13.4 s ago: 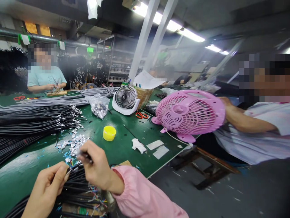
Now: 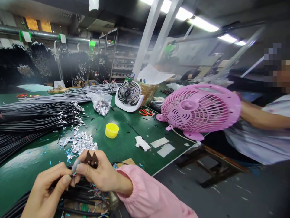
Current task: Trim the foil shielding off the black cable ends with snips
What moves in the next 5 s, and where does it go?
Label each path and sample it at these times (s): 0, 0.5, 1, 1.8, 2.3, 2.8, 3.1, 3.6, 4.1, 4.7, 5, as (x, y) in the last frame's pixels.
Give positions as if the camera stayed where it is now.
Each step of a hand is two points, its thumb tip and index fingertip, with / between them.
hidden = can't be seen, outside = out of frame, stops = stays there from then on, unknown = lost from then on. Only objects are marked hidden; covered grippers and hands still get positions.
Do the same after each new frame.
small dark snips: (92, 161) (94, 164) (93, 163) (91, 165) (89, 167) (84, 177) (89, 169) (86, 173) (86, 168) (85, 177) (95, 166)
black cable: (71, 174) (71, 170) (68, 169) (70, 170) (68, 169) (67, 169) (67, 170) (70, 170) (68, 170) (69, 171) (67, 172)
left hand: (71, 173)/(65, 194) (72, 171)/(75, 181) (69, 171)/(72, 169) (69, 170)/(75, 173) (69, 169)/(71, 170) (70, 169)/(68, 182) (67, 170)/(65, 187) (74, 167)/(75, 175) (70, 170)/(68, 185) (68, 166)/(64, 187) (64, 167)/(61, 188)
right hand: (71, 170)/(74, 171) (72, 165)/(77, 167) (76, 166)/(80, 170) (75, 170)/(77, 170) (77, 168)/(78, 170) (72, 175)/(72, 175) (73, 175)/(73, 170) (73, 178)/(77, 172) (68, 173)/(71, 170) (69, 180)/(74, 177) (79, 166)/(77, 164)

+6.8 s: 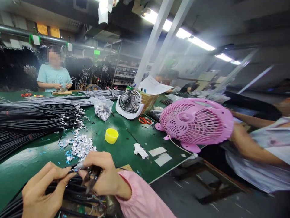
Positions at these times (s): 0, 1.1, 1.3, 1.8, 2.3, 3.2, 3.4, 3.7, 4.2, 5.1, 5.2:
small dark snips: (92, 177) (95, 162) (96, 162) (91, 160) (78, 129) (86, 142) (90, 150) (88, 152) (86, 150) (86, 156) (86, 156)
black cable: (69, 173) (75, 172) (75, 172) (76, 176) (72, 166) hidden hidden hidden hidden hidden hidden
black cable: hidden hidden hidden hidden (70, 129) (67, 147) (69, 154) (69, 156) (66, 156) (64, 157) (64, 157)
left hand: (70, 173)/(70, 177) (80, 171)/(78, 175) (80, 172)/(79, 176) (82, 175)/(80, 186) (71, 159)/(70, 161) (73, 147)/(70, 157) (74, 149)/(73, 155) (72, 156)/(76, 149) (68, 152)/(70, 156) (65, 154)/(65, 161) (65, 154)/(65, 161)
right hand: (77, 174)/(78, 170) (83, 165)/(78, 171) (84, 168)/(83, 175) (82, 162)/(76, 163) (80, 132)/(72, 129) (79, 140)/(69, 142) (78, 149)/(73, 150) (78, 151)/(73, 151) (74, 151)/(72, 146) (74, 153)/(71, 160) (74, 153)/(71, 161)

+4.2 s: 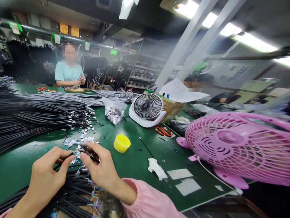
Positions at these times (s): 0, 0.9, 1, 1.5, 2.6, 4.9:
small dark snips: (91, 154) (91, 161) (90, 161) (93, 160) (91, 160) hidden
black cable: (69, 157) (66, 157) (66, 157) (68, 155) (74, 161) hidden
left hand: (72, 154)/(73, 158) (68, 155)/(67, 162) (68, 155)/(67, 162) (72, 155)/(71, 164) (78, 159)/(71, 175) unknown
right hand: (78, 154)/(77, 147) (78, 155)/(73, 162) (78, 155)/(74, 163) (80, 155)/(76, 162) (83, 159)/(79, 165) unknown

